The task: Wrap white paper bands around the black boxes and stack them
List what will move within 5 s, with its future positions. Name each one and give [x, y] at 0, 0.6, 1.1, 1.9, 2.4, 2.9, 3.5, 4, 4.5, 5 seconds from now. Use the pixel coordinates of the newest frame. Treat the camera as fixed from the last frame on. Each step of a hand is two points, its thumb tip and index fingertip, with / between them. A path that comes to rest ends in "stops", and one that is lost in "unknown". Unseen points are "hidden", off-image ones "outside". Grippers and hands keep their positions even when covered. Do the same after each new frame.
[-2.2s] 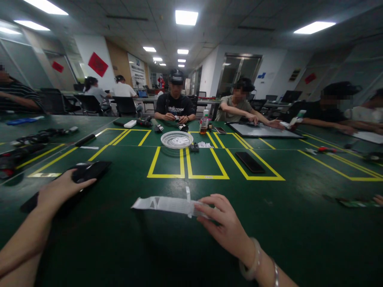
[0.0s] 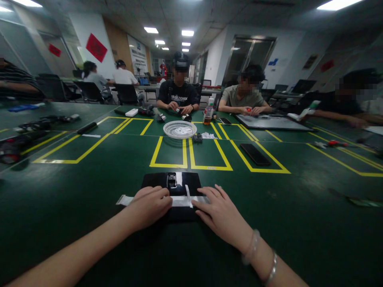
white flat band: [175, 202] [173, 201] [110, 166] [78, 169] [80, 167] [147, 180] [161, 210] [163, 209] [205, 167] [195, 177]
flat black box: [171, 196] [172, 196] [114, 159] [67, 169] [67, 171] [67, 171] [67, 171] [68, 170] [121, 164] [175, 200]
left hand: [167, 203]/[169, 202] [172, 222]/[177, 192] [124, 168]/[115, 159] [94, 167]/[74, 177] [91, 169]/[76, 176] [146, 180]/[148, 176] [148, 188]/[151, 183] [96, 168]/[79, 169] [127, 176]/[124, 160] [166, 226]/[179, 197]
right hand: [199, 210]/[192, 203] [200, 205]/[193, 196] [203, 203]/[194, 195] [203, 206]/[193, 197] [202, 207]/[193, 198] [202, 209]/[194, 200] [198, 217]/[190, 211] [199, 216]/[190, 208] [221, 194]/[219, 184] [217, 196]/[212, 186]

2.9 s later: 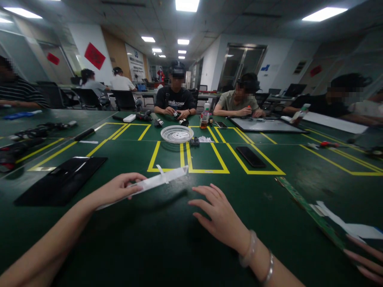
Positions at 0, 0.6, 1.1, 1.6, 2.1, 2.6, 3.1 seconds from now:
white flat band: [144, 185] [158, 215] [160, 214] [200, 171] [190, 181] [163, 196] [168, 212]
flat black box: [65, 179] [65, 179] [65, 178] [119, 170] [171, 205] stops
left hand: [143, 186]/[145, 181] [145, 194]/[148, 188] [93, 175]/[75, 176] [124, 182]/[121, 165] [163, 232]/[176, 201] [160, 209]/[158, 209] [164, 207]/[170, 200]
right hand: [199, 213]/[190, 204] [194, 221]/[186, 215] [195, 220]/[186, 212] [216, 197]/[213, 187] [212, 199]/[206, 190] [198, 207]/[189, 201] [194, 219]/[186, 213]

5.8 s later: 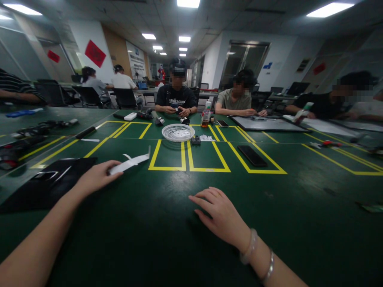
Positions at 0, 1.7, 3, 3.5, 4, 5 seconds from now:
white flat band: [115, 170] [167, 200] [173, 207] [173, 208] [168, 208] [65, 174]
flat black box: [51, 182] hidden [167, 198] [167, 199] [168, 199] [52, 176]
right hand: [200, 209]/[189, 197] [199, 210]/[187, 200] [198, 210]/[187, 204] [194, 217]/[187, 209] [199, 207]/[191, 196] [200, 211]/[190, 199]

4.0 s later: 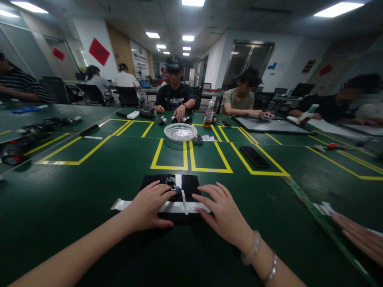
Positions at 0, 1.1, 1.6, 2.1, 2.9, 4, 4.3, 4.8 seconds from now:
white flat band: [169, 207] [68, 171] [83, 167] [97, 163] [167, 219] [184, 184] [197, 177] [195, 178]
flat black box: [171, 199] [56, 172] [48, 179] [48, 179] [48, 179] [54, 178] [109, 168] [175, 206]
left hand: [171, 225]/[177, 193] [89, 168]/[70, 182] unknown
right hand: [200, 207]/[192, 196] [202, 211]/[192, 199] [201, 212]/[192, 203] [201, 211]/[191, 201] [192, 234]/[181, 216] [203, 204]/[197, 188] [210, 194]/[207, 177] [213, 199]/[207, 185]

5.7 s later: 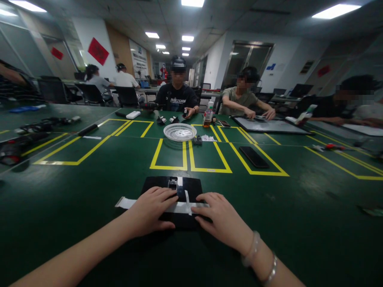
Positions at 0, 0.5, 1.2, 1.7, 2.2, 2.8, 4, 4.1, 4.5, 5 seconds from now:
white flat band: [171, 207] [169, 207] [111, 167] [91, 170] [67, 172] [146, 177] [175, 196] [177, 194] [206, 174] [186, 185]
flat black box: [172, 202] [171, 202] [108, 163] [83, 170] [49, 180] [49, 180] [53, 178] [54, 178] [141, 170] [178, 209]
left hand: [172, 225]/[180, 199] [170, 228]/[179, 196] [126, 167]/[117, 161] unknown
right hand: [199, 217]/[191, 210] [205, 201]/[198, 195] [204, 205]/[199, 203] [202, 208]/[196, 207] [202, 208]/[196, 207] [199, 213]/[192, 196] [200, 211]/[193, 204] [201, 208]/[193, 201] [217, 192]/[211, 180] [210, 202]/[200, 191]

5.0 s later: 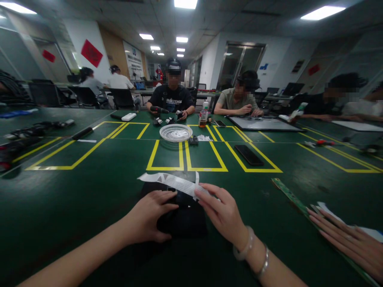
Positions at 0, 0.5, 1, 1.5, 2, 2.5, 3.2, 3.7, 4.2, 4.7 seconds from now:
white flat band: [181, 185] [173, 208] [173, 212] [168, 212] [166, 212] [166, 211] [103, 169] [80, 173] [52, 177] [77, 172]
flat black box: [174, 209] [172, 206] [171, 206] [171, 207] [171, 207] [171, 207] [103, 165] [71, 174] [30, 187] [30, 187]
left hand: [167, 236]/[180, 207] [163, 209]/[169, 203] [164, 217]/[171, 214] [169, 230]/[178, 197] [167, 240]/[178, 191] [167, 238]/[177, 198] [119, 173]/[110, 161] unknown
right hand: [204, 200]/[195, 190] [193, 215]/[185, 211] [193, 219]/[187, 217] [193, 217]/[188, 217] [199, 201]/[192, 196] [198, 202]/[191, 200] [198, 206]/[193, 204] [197, 209]/[199, 213] [197, 209]/[198, 214] [197, 209]/[194, 209]

